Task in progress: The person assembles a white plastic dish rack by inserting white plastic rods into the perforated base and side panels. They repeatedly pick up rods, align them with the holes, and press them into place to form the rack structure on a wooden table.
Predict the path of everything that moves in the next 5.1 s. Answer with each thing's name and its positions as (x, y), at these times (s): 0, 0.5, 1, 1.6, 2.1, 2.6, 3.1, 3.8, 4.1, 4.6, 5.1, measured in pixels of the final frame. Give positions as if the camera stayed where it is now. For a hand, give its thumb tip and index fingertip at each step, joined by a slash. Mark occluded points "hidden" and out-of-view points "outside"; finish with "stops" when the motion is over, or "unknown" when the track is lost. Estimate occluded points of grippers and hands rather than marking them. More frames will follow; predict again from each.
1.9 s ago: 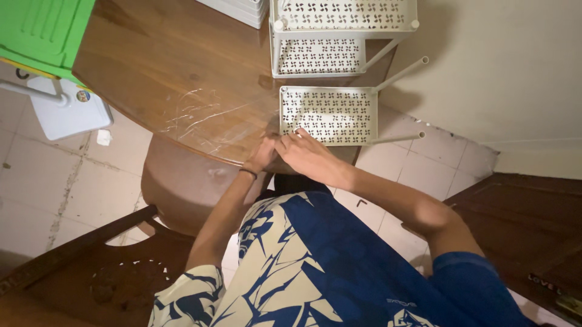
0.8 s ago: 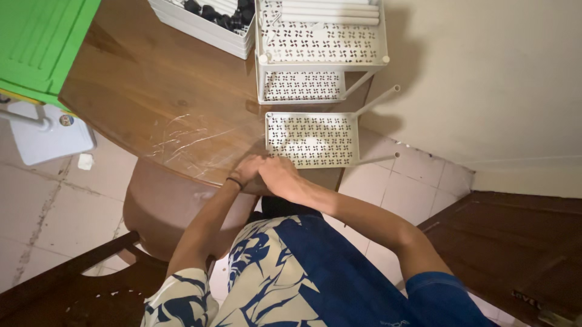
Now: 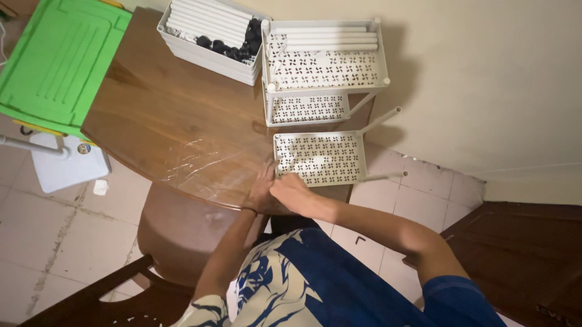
white plastic rod: hidden hidden hidden (296, 184) (293, 190) (295, 198) (297, 195) (299, 200) stops
left hand: (285, 199)/(284, 173) (285, 200)/(284, 184) (287, 191)/(289, 178) (291, 194)/(293, 182) (282, 176)/(285, 166) (282, 144)/(282, 131) (279, 144)/(274, 148) (276, 147)/(272, 153) (274, 150)/(267, 145) (287, 195)/(289, 189) (291, 202)/(287, 200)
right hand: (281, 193)/(283, 195) (279, 201)/(281, 203) (291, 201)/(292, 201) (288, 204)/(297, 193) (278, 196)/(288, 196) (287, 196)/(288, 196) (287, 193)/(292, 196) (292, 199)/(296, 197) (295, 203)/(296, 195) (303, 202)/(301, 189) (283, 207)/(298, 207)

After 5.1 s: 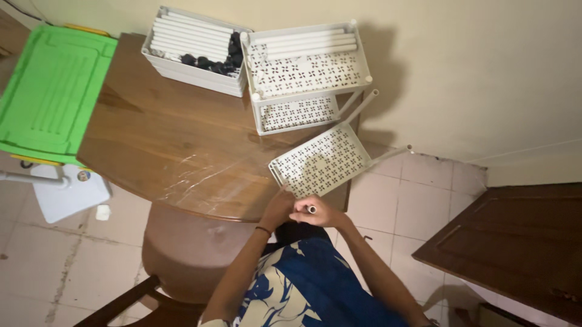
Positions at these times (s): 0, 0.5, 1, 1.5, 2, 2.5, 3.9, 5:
white perforated tray with upright rods: (320, 162) (318, 161) (315, 160) (317, 160) (315, 161) (313, 159) (307, 155) (313, 156)
white plastic rod: (306, 208) (308, 208) (306, 208) (305, 208) (305, 206) (300, 204) (291, 201) (295, 203)
left hand: (299, 210)/(294, 208) (302, 211)/(296, 207) (300, 214)/(295, 206) (299, 214)/(295, 205) (300, 215)/(296, 207) (295, 207)/(292, 202) (290, 192)/(289, 185) (291, 197)/(293, 185)
right hand: (290, 218)/(306, 216) (294, 205)/(305, 215) (293, 204)/(299, 216) (290, 205)/(296, 215) (289, 203)/(296, 214) (286, 201)/(296, 210) (276, 209)/(280, 201) (279, 204)/(288, 209)

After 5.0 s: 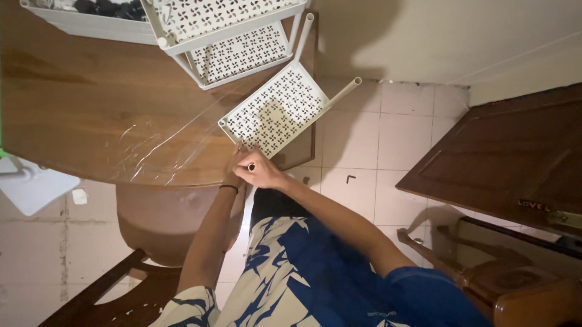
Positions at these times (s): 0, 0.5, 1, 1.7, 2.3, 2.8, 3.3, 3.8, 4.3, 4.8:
white perforated tray with upright rods: (274, 111) (272, 108) (271, 104) (270, 99) (272, 100) (268, 102) (268, 103) (265, 103) (273, 109) (281, 121)
white plastic rod: (253, 165) (262, 159) (256, 156) (254, 152) (253, 152) (256, 151) (255, 161) hidden hidden hidden
left hand: (258, 158)/(258, 146) (258, 158)/(258, 145) (258, 159)/(254, 139) (257, 163)/(252, 151) (257, 160)/(255, 148) (259, 161)/(257, 148) (255, 158)/(255, 152) (254, 162)/(256, 154) (255, 167)/(255, 156) (251, 170)/(250, 164)
right hand: (235, 169)/(247, 173) (245, 151)/(250, 162) (238, 158)/(250, 162) (252, 147)/(262, 158) (253, 150)/(258, 160) (249, 146)/(255, 147) (250, 162)/(250, 160) (248, 170)/(246, 166) (241, 166)/(243, 166) (243, 168)/(242, 166)

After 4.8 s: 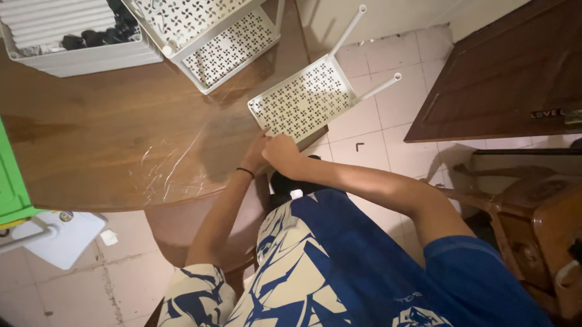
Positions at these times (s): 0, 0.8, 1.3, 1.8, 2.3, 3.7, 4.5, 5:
white perforated tray with upright rods: (303, 101) (275, 92) (275, 94) (279, 97) stops
white plastic rod: hidden (288, 143) (289, 149) (295, 153) (296, 151) (299, 146) (296, 150) (294, 150)
left hand: (283, 155)/(281, 150) (280, 153)/(276, 152) (275, 155)/(276, 152) (281, 155)/(278, 150) (284, 159)/(279, 156) (284, 154)/(281, 151) (267, 147)/(264, 142) (267, 147)/(263, 142)
right hand: (276, 153)/(275, 152) (288, 156)/(290, 154) (290, 156)/(291, 153) (287, 158)/(287, 156) (285, 159)/(287, 157) (288, 154)/(288, 152) (301, 160)/(301, 154) (295, 161)/(294, 159)

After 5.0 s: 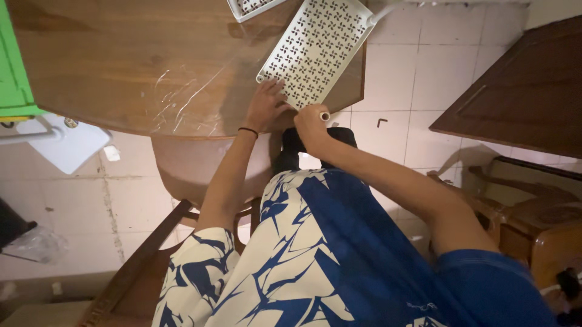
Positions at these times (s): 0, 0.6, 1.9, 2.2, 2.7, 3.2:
white perforated tray with upright rods: (316, 51) (317, 42) (328, 46) (333, 50) (333, 46) (340, 43)
white plastic rod: (316, 115) (317, 108) (285, 104) (289, 108) (289, 102) (294, 97)
left hand: (288, 106)/(284, 99) (318, 116)/(305, 100) (289, 83)/(293, 100) (292, 87)/(296, 103) (301, 86)/(297, 107) (299, 91)/(299, 90)
right hand: (316, 128)/(315, 125) (324, 149)/(332, 150) (383, 66)/(408, 46) (383, 62)/(386, 55) (387, 60)/(388, 51) (392, 59)/(393, 57)

